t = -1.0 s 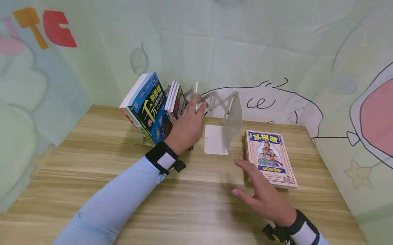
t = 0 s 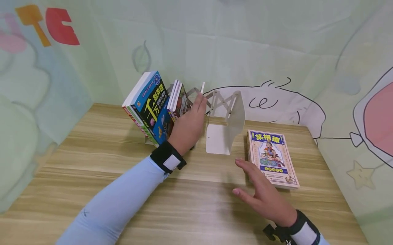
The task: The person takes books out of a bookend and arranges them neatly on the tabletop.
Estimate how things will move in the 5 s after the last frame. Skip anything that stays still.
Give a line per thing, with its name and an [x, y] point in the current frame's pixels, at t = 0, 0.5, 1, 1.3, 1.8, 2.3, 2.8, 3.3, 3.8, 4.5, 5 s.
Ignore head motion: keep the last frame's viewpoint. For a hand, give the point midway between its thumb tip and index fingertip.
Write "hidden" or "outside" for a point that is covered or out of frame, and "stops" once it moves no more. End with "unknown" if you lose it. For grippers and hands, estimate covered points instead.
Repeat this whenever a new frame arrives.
white book with pink title banner: [199, 113] [197, 115] [198, 116] [200, 118] [199, 124] [192, 129] [197, 149] [209, 185] [210, 185] [224, 172] [250, 158]
left hand: [195, 106] [194, 114] [193, 124] [192, 130] [185, 139] [174, 141] [174, 156] [188, 177] [188, 168] [183, 158] [183, 157]
right hand: [226, 174] [225, 174] [225, 174] [225, 174] [225, 173] [225, 174] [225, 171] [224, 180] [225, 184] [239, 171] [261, 159]

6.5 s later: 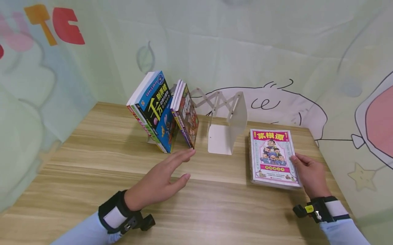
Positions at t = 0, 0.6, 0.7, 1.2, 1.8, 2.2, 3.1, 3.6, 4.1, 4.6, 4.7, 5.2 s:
dark red Sherlock Holmes book: [189, 116] [189, 116] [189, 116] [189, 116] [189, 116] [189, 116] [189, 116] [189, 116] [194, 115] [193, 116] [192, 116] [197, 118]
left hand: [186, 162] [188, 164] [188, 164] [189, 165] [190, 167] [188, 159] [181, 110] [182, 110] [189, 117] [186, 122] [185, 123] [188, 125]
right hand: [284, 153] [289, 153] [286, 151] [243, 161] [221, 169] [221, 171] [225, 172] stops

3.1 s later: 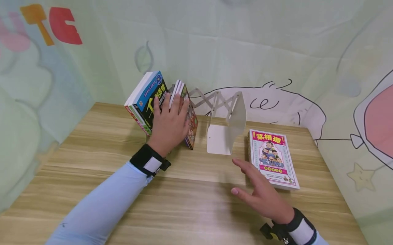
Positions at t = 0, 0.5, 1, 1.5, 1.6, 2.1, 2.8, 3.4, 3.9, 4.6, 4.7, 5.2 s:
dark red Sherlock Holmes book: [189, 117] [189, 117] [193, 115] [192, 116] [191, 116] [196, 118] [193, 117] [195, 123] [193, 132] [205, 173] [208, 179] [215, 187]
left hand: [180, 110] [181, 110] [188, 117] [185, 122] [184, 123] [187, 126] [188, 124] [185, 132] [174, 142] [182, 172] [184, 176] [192, 178]
right hand: [224, 173] [224, 174] [222, 176] [222, 176] [222, 175] [224, 175] [225, 175] [225, 174] [226, 174] [228, 171] [227, 174] [229, 187]

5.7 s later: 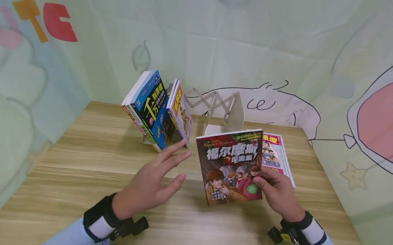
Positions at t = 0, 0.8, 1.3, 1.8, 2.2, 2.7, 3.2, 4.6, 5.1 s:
dark red Sherlock Holmes book: [232, 167] [276, 150] [270, 156] stops
right hand: [245, 172] [287, 154] [280, 158] [282, 160] [264, 157] [228, 169] [219, 172] [218, 175] [218, 176]

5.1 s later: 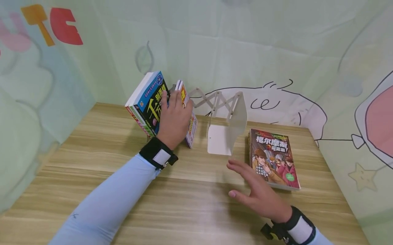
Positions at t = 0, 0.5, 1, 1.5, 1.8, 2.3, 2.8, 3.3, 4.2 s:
white book with orange title banner: [187, 116] [191, 113] [195, 112] [196, 113] [196, 116] [195, 123] [191, 135] [200, 162] [220, 189]
left hand: [181, 108] [190, 114] [194, 112] [195, 116] [192, 122] [183, 132] [171, 146] [176, 167] [191, 189]
right hand: [220, 177] [220, 177] [222, 178] [222, 178] [222, 178] [224, 179] [226, 178] [229, 172] [231, 187]

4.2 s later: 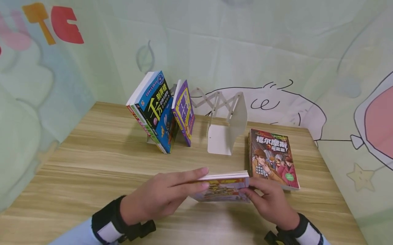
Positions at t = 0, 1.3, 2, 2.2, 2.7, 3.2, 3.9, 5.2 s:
white book with orange title banner: [221, 187] [281, 149] [277, 158] [276, 157] stops
left hand: [192, 187] [185, 165] [184, 169] [184, 169] [184, 170] [186, 167] [189, 170] [181, 102]
right hand: [231, 187] [292, 151] [286, 154] [284, 155] [284, 157] [254, 158] [220, 175] [221, 177]

